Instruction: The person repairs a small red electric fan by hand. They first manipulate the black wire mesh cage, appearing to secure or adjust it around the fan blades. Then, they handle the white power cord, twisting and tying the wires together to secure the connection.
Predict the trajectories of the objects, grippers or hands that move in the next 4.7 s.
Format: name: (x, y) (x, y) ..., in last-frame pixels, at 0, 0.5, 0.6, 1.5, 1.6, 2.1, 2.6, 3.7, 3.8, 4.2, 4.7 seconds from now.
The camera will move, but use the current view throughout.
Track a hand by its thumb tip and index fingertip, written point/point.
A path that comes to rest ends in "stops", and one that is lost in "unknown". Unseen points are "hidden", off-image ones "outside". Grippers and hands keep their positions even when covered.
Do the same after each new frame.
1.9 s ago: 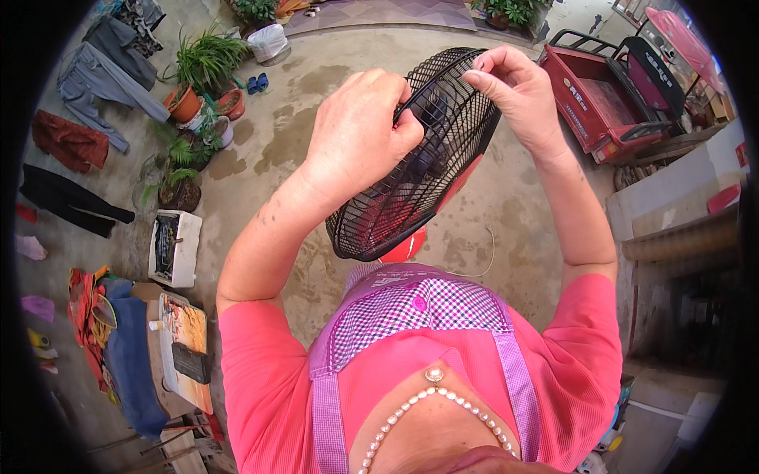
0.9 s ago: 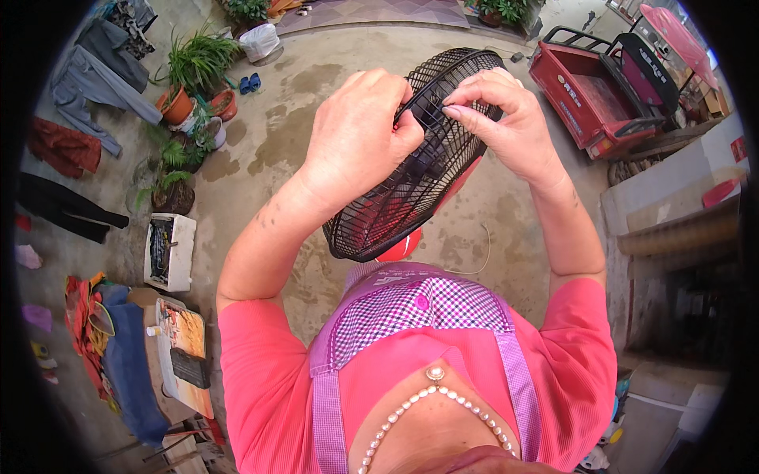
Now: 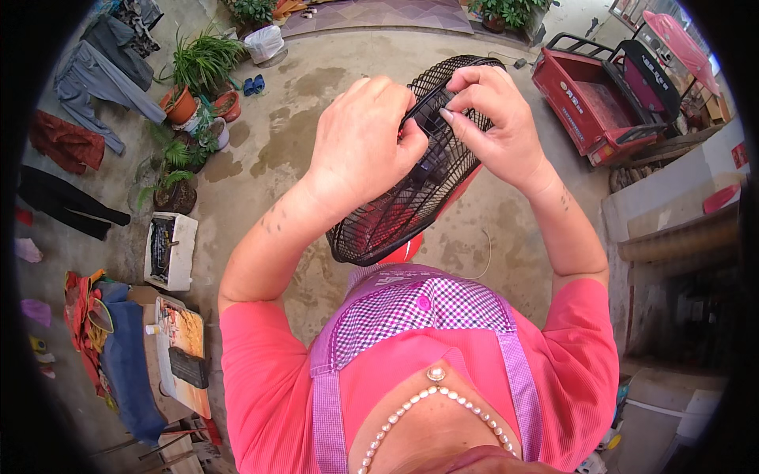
red electric fan with black wire cage: (417, 166) (418, 165) (420, 166) (425, 162) (425, 163) (428, 163) (427, 158) (425, 158) (428, 157) (434, 155) (428, 156)
left hand: (403, 122)/(400, 108) (408, 122)/(397, 112) (409, 120)/(400, 105) (425, 178)/(411, 102) (424, 195)/(414, 106) (421, 198)/(411, 124) (416, 179)/(399, 120) (409, 162)/(397, 92) (409, 162)/(396, 93) (412, 164)/(401, 93) (415, 164)/(401, 97)
right hand: (451, 117)/(457, 109) (448, 115)/(454, 107) (446, 119)/(454, 112) (460, 94)/(475, 92) (461, 97)/(478, 95) (462, 99)/(479, 97) (451, 82)/(465, 76) (519, 112)/(527, 111) (525, 140)/(525, 135) (514, 148)/(509, 144) (479, 177)/(477, 177)

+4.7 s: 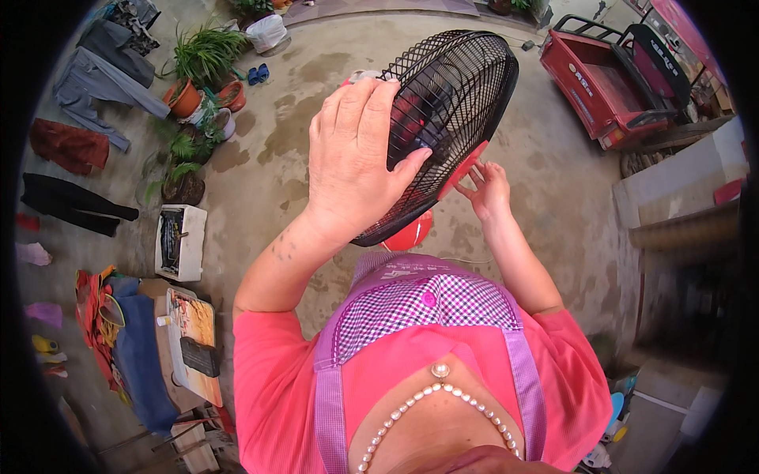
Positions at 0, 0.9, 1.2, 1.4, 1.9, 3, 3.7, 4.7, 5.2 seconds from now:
left hand: (413, 149)/(395, 81) (407, 113)/(397, 87) (409, 105)/(404, 88) (412, 103)/(403, 90) (411, 109)/(402, 97) (423, 104)/(395, 99) (411, 99)/(384, 104) (416, 101)/(412, 72) (412, 103)/(407, 76)
right hand: (485, 161)/(483, 160) (479, 161)/(474, 162) (479, 160)/(477, 161) (478, 159)/(477, 160) (479, 163)/(477, 164) (480, 163)/(476, 164) (479, 114)/(488, 107) (444, 96)/(448, 85) (427, 94)/(435, 89)

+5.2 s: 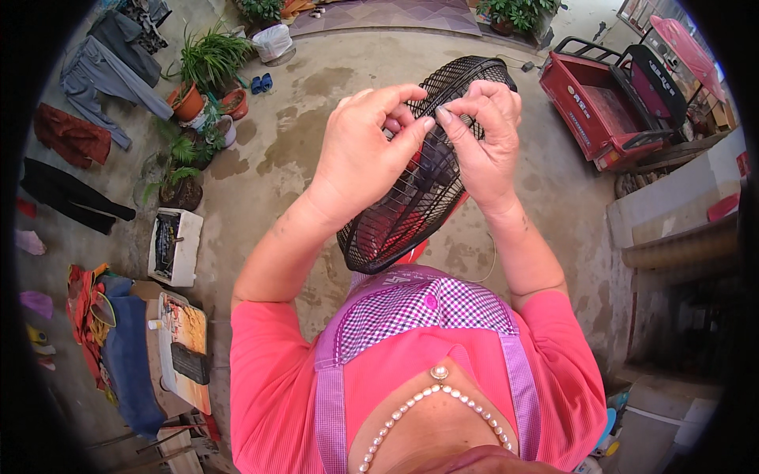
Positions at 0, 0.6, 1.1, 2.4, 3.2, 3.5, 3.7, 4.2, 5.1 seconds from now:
left hand: (423, 123)/(419, 97) (411, 103)/(411, 92) (409, 88)/(415, 75) (421, 83)/(423, 74) (416, 78)/(417, 73) (415, 89)/(418, 71) (420, 103)/(413, 57) (424, 104)/(406, 55) (447, 103)/(436, 90)
right hand: (436, 116)/(444, 111) (436, 106)/(444, 100) (433, 102)/(441, 97) (442, 86)/(439, 76) (434, 88)/(434, 77) (439, 91)/(435, 80) (438, 96)/(434, 84) (442, 94)/(426, 81) (454, 77)/(460, 73)

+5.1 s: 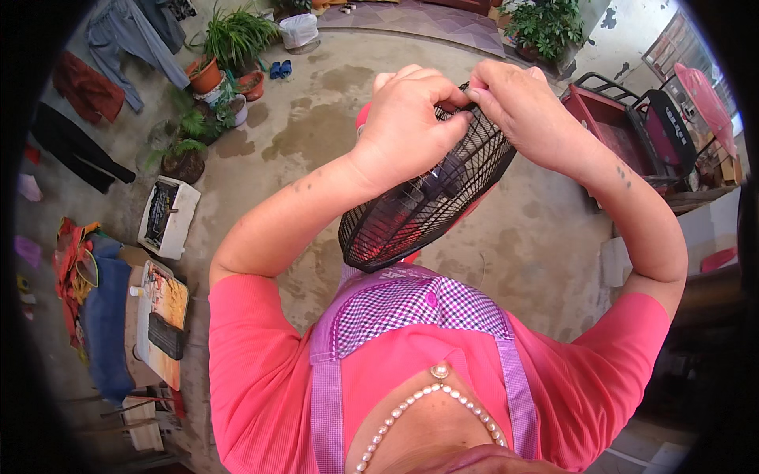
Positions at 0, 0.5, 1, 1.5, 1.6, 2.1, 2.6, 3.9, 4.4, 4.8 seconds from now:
left hand: (461, 117)/(453, 102) (479, 109)/(462, 92) (473, 110)/(462, 96) (470, 111)/(459, 98) (470, 112)/(459, 100) (471, 125)/(463, 100) (463, 134)/(457, 101) outside/(534, 463) (490, 269)/(525, 209) (474, 122)/(460, 91)
right hand: (472, 93)/(479, 89) (480, 94)/(491, 92) (493, 106)/(488, 98) (507, 116)/(481, 101) (505, 115)/(482, 100) (491, 117)/(481, 108) (488, 111)/(484, 99) (489, 101)/(498, 116) (484, 100)/(495, 113) (483, 106)/(484, 102)

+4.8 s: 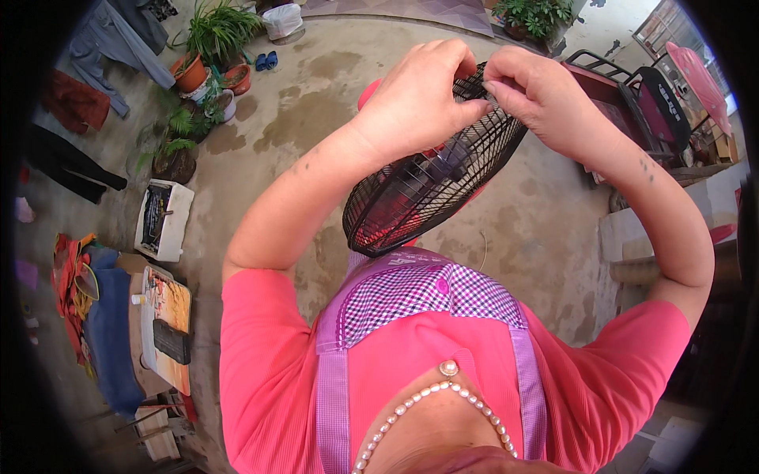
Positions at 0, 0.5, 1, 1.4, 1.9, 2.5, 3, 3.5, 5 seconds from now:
red electric fan with black wire cage: (434, 164) (437, 160) (435, 158) (435, 156) (444, 159) (443, 153) (432, 145) (431, 141) (445, 152)
left hand: (482, 101)/(466, 70) (461, 150)/(475, 74) (451, 144)/(452, 75) (434, 177)/(441, 88) (431, 181)/(435, 106) (395, 151)/(390, 96) (406, 146)/(414, 98) (406, 139)/(411, 96) (444, 83)/(440, 72)
right hand: (492, 84)/(491, 80) (490, 81)/(489, 72) (484, 77)/(484, 69) (475, 71)/(477, 66) (462, 63)/(464, 59) (445, 61)/(446, 52) (464, 63)/(464, 54) (467, 63)/(468, 53) (462, 80)/(468, 70)

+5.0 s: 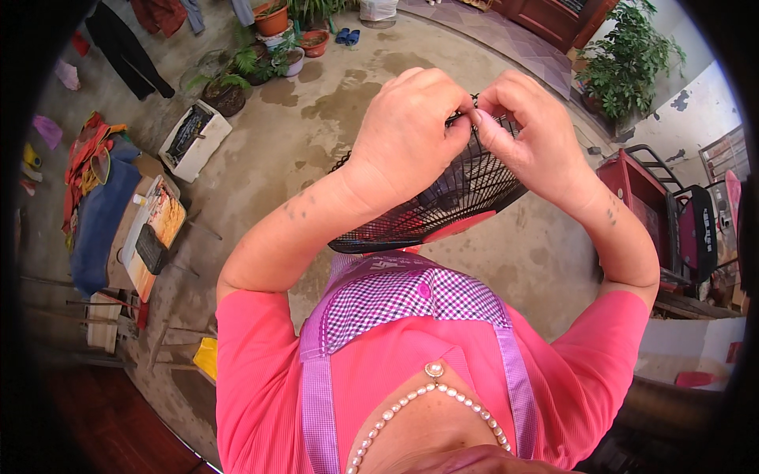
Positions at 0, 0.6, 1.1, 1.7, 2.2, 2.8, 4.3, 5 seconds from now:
left hand: (459, 116)/(458, 104) (464, 113)/(461, 103) (470, 100)/(463, 100) (458, 104)/(460, 103) (464, 123)/(460, 111) (458, 117)/(458, 114) (453, 123)/(450, 118) (454, 124)/(437, 94)
right hand: (478, 119)/(489, 110) (491, 122)/(495, 108) (490, 118)/(485, 100) (481, 110)/(476, 94) (482, 116)/(480, 107) (473, 120)/(477, 106) (466, 131)/(481, 118) (474, 135)/(467, 113)

